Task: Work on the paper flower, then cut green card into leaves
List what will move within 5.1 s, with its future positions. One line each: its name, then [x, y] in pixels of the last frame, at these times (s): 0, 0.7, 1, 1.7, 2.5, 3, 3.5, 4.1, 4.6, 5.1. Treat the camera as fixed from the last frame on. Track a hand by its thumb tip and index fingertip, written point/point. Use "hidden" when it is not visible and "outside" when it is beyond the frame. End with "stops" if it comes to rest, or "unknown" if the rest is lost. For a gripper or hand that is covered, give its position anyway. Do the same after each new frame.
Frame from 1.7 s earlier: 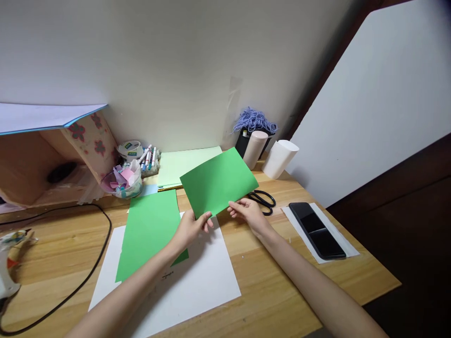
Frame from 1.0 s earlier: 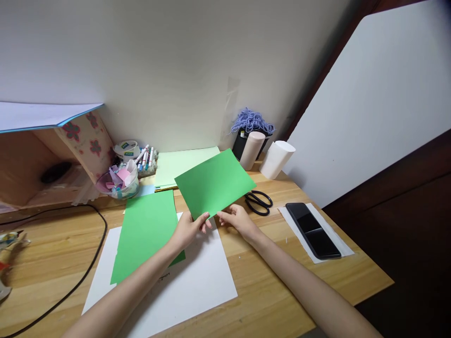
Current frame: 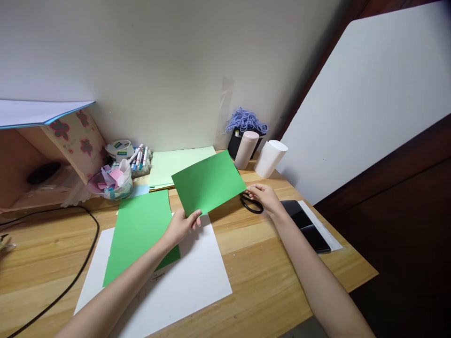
green card sheet with a fold: [209, 183] [208, 179] [206, 182] [221, 169] [202, 213] [211, 218] [206, 224] [206, 227] stops
left hand: [203, 210]/[200, 225] [201, 206]/[202, 209] [196, 206]/[198, 210] [169, 187]/[173, 189] [185, 202]/[180, 196] [178, 228]/[190, 194] [168, 232]/[172, 219] [189, 208]/[188, 197] stops
right hand: [246, 187]/[246, 190] [229, 197]/[232, 198] [226, 199]/[229, 200] [229, 195]/[234, 195] [224, 215]/[222, 216] [219, 212]/[218, 213] [230, 217]/[227, 220] [221, 191]/[228, 197] [224, 197]/[232, 203] [223, 199]/[231, 207]

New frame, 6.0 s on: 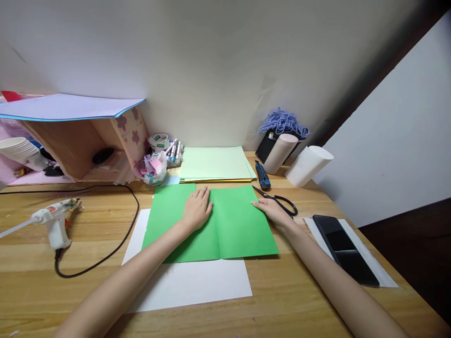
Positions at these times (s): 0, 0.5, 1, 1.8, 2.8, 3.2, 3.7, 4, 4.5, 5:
green card sheet with a fold: [231, 223] [232, 219] [235, 219] [237, 217] [245, 215] [253, 219] [214, 221] [191, 225] [172, 236] [198, 170]
green card half-sheet: hidden hidden hidden hidden hidden [187, 218] [176, 221] [163, 210] [203, 245] [198, 146]
flat green card sheet: [161, 211] [161, 211] [161, 211] [161, 211] [161, 211] [161, 211] [161, 211] [161, 211] [206, 247] [194, 135]
left hand: [214, 203]/[211, 190] [212, 208]/[210, 192] [211, 208]/[211, 192] [210, 221]/[213, 203] unknown

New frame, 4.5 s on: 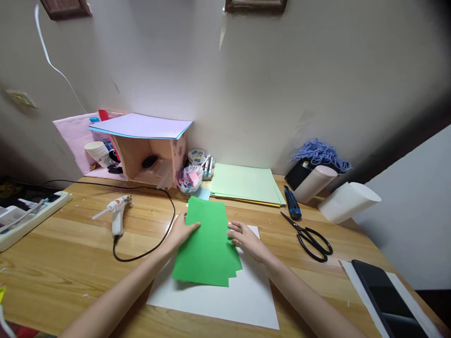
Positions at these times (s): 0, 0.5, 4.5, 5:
green card sheet with a fold: [204, 244] [240, 190] [249, 191] [246, 185]
green card half-sheet: [232, 260] [241, 168] [241, 191] [241, 191]
flat green card sheet: [238, 263] [244, 162] hidden hidden
left hand: [201, 222]/[196, 214] [232, 197]/[227, 190] unknown
right hand: [228, 231]/[229, 222] [255, 205]/[254, 190] [274, 204]/[271, 194] [269, 201]/[266, 203]

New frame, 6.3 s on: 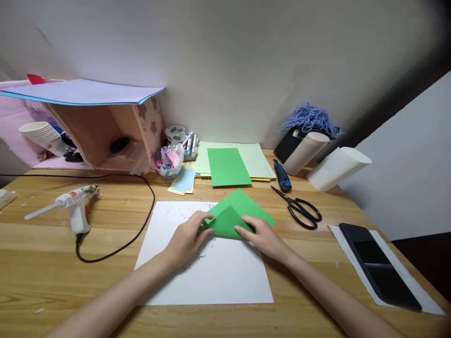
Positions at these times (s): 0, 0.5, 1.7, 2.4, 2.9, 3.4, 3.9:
green card sheet with a fold: [238, 213] [234, 211] [234, 212] [233, 213] [239, 209] [228, 200] [210, 202]
left hand: [210, 230]/[214, 220] [219, 248]/[226, 224] unknown
right hand: [237, 226]/[246, 234] [235, 214]/[236, 210] [234, 213]/[231, 205] [235, 214]/[232, 206] [227, 231]/[223, 219] [244, 172]/[234, 169] [235, 162]/[239, 166]

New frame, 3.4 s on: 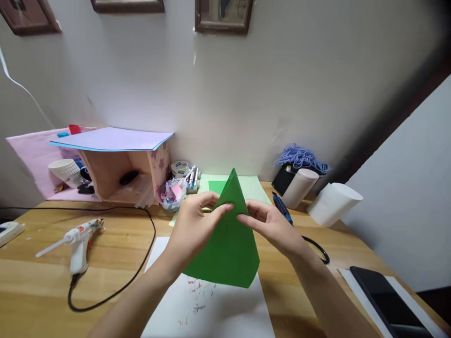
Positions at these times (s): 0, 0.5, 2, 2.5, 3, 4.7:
green card sheet with a fold: [227, 239] [210, 239] [219, 230] [214, 256] [209, 257] [202, 258]
left hand: [232, 203]/[230, 211] [225, 203]/[226, 210] [231, 207]/[228, 213] [231, 207]/[225, 220] [230, 207]/[215, 218] [222, 193]/[206, 204]
right hand: [240, 213]/[232, 209] [232, 203]/[236, 206] [253, 189]/[248, 191] [243, 197]/[247, 205] [248, 188]/[247, 205] [211, 222]/[223, 226]

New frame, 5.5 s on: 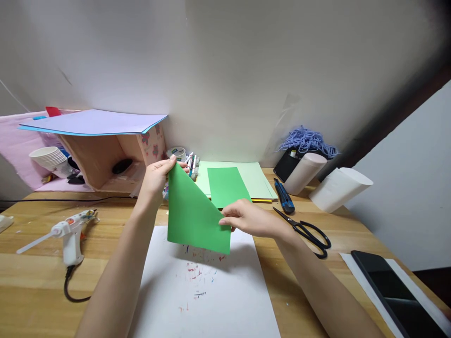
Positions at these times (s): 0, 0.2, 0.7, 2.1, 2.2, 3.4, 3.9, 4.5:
green card sheet with a fold: [194, 216] [206, 213] [234, 222] [259, 221] [254, 214] [240, 185] [234, 181] [237, 186]
black scissors: [307, 233] [307, 233] [307, 233] [307, 233] [307, 233] [297, 249] [281, 261] [281, 261]
left hand: [182, 156]/[186, 164] [184, 158]/[188, 161] [196, 214]/[196, 215] [257, 222]/[253, 220] [252, 217]/[248, 217] [252, 205]/[241, 211] [247, 201]/[240, 206] [250, 206]/[242, 209]
right hand: [221, 222]/[233, 231] [235, 218]/[245, 230] [272, 248]/[264, 247] [274, 248]/[280, 246] [294, 233]/[297, 235] [313, 242]/[277, 247] [285, 260]/[264, 268] [285, 259]/[264, 268]

